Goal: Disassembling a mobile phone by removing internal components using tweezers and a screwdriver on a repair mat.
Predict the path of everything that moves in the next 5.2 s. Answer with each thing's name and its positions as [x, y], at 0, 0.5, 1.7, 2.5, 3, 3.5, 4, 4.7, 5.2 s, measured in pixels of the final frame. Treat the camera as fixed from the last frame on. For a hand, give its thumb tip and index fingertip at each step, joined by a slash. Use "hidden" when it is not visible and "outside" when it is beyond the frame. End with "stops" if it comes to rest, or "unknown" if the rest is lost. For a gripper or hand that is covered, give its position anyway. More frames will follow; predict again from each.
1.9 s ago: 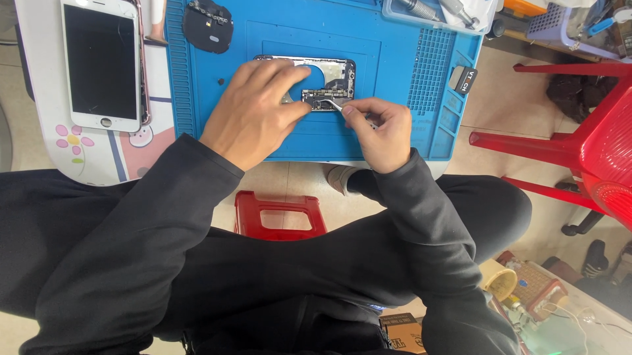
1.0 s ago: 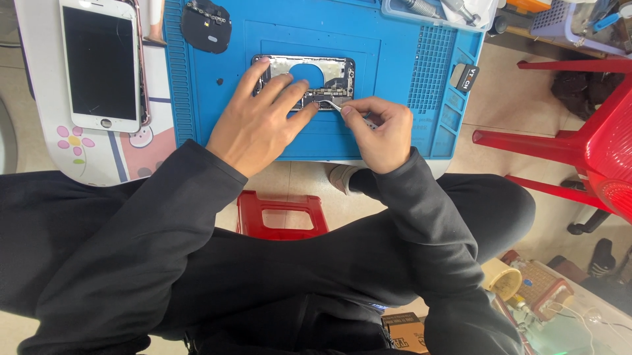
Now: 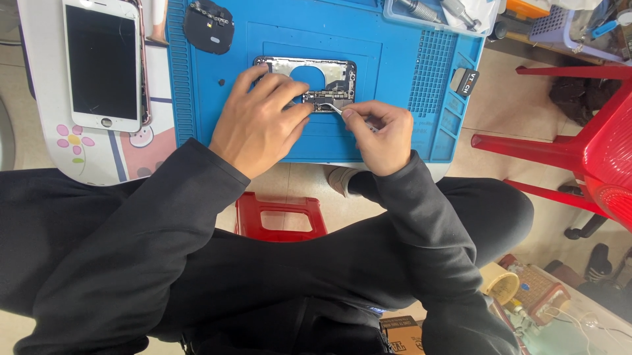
curved metal tweezers: [353, 116] [352, 116] [361, 109] [360, 110] [362, 107] [350, 108] [350, 109] [352, 109] [365, 105]
left hand: [301, 112]/[306, 107] [302, 111]/[310, 105] [311, 107]/[312, 94] [310, 110]/[310, 94] [313, 116]/[306, 68] [300, 111]/[293, 89] [300, 112]/[298, 102] [299, 108]/[301, 92] [283, 107]/[293, 64]
right hand: [348, 115]/[346, 113] [348, 115]/[345, 111] [357, 108]/[353, 103] [354, 109]/[351, 106] [359, 106]/[355, 103] [346, 106]/[343, 104] [345, 106]/[342, 104] [348, 106]/[344, 104] [362, 104]/[358, 102]

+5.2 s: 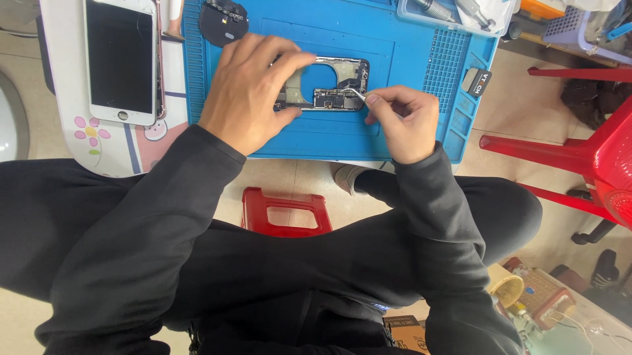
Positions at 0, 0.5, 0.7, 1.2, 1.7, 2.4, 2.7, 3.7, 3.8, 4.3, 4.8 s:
opened phone chassis with exposed logic board: [320, 83] [319, 82] [320, 84] [326, 88] [320, 97] [327, 98] [328, 99] [322, 95] [322, 94] [331, 89] [335, 93]
curved metal tweezers: [375, 104] [396, 97] [401, 98] [431, 115] [408, 104] [405, 105] [404, 103] [406, 107] [404, 106] [399, 104] [385, 112]
left hand: [293, 103]/[305, 61] [276, 107]/[293, 47] [276, 108]/[295, 48] [282, 110]/[302, 61] [284, 133]/[290, 84] [323, 143]/[306, 73] [343, 124]/[343, 60] [307, 113]/[318, 73] [309, 109]/[317, 74] [330, 102]/[329, 68] [347, 106]/[350, 91]
right hand: [372, 102]/[368, 100] [398, 97]/[392, 96] [405, 100]/[399, 99] [426, 102]/[423, 102] [410, 100]/[409, 103] [404, 101]/[403, 99] [406, 104]/[405, 102] [407, 107]/[405, 104] [406, 105]/[403, 103] [400, 105]/[399, 102] [384, 105]/[380, 107]

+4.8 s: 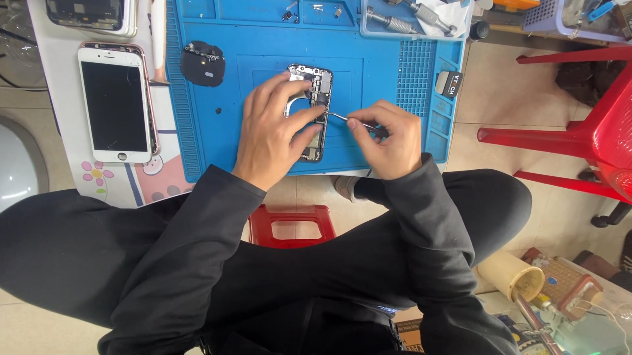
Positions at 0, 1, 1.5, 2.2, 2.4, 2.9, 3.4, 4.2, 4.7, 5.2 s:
curved metal tweezers: [355, 123] [354, 124] [355, 111] stops
left hand: [320, 122]/[320, 108] [320, 119]/[315, 116] [313, 125]/[312, 108] [311, 122]/[317, 109] [312, 119]/[316, 107] [309, 121]/[315, 108] [305, 122]/[314, 111] stops
right hand: [353, 117]/[349, 120] [348, 118]/[343, 121] [355, 111]/[353, 106] stops

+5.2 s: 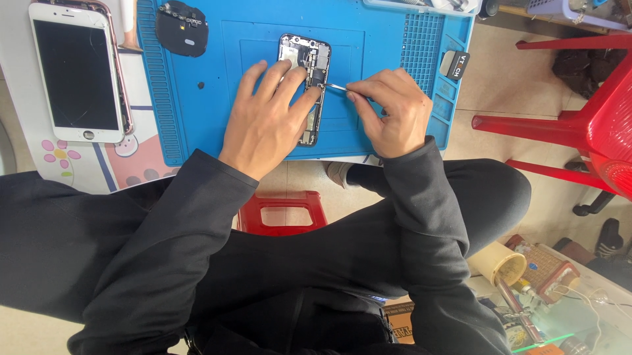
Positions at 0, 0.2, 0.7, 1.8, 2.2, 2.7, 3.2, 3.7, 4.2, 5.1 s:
curved metal tweezers: [353, 92] [353, 91] [352, 92] [352, 92] [352, 92] [353, 93] [352, 95] [353, 95] [363, 86] [334, 106]
right hand: [355, 95]/[350, 89] [355, 95]/[350, 89] [355, 94]/[352, 88] [356, 95]/[351, 89] [355, 95]/[351, 91] [355, 95]/[351, 89] [350, 90]/[346, 93] [351, 90]/[348, 91] [346, 84]/[346, 79] [326, 103]/[325, 92]

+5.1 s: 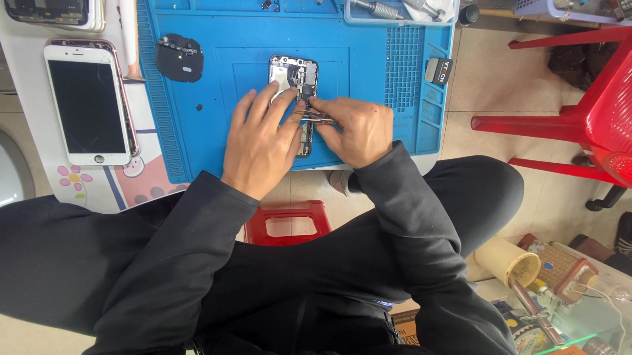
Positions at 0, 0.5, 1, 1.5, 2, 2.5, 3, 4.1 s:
opened phone chassis with exposed logic board: [291, 105] [292, 107] [301, 97] [284, 119] [294, 126] [298, 133] [299, 138] [299, 148]
curved metal tweezers: [324, 118] [352, 97] [403, 86] [405, 128] [383, 122] [367, 134] [368, 136] [351, 154]
left hand: [299, 124]/[304, 107] [322, 137]/[271, 74] [305, 134]/[289, 76] [304, 141]/[279, 118] [327, 167]/[315, 138] [327, 170]/[315, 115] [328, 173]/[300, 109] [323, 181]/[301, 122]
right hand: [316, 115]/[315, 105] [329, 104]/[331, 98] [372, 101]/[375, 98] [367, 129]/[371, 124] [346, 134]/[350, 126] [336, 134]/[343, 126] [335, 123]/[337, 125] [327, 126]/[332, 127]

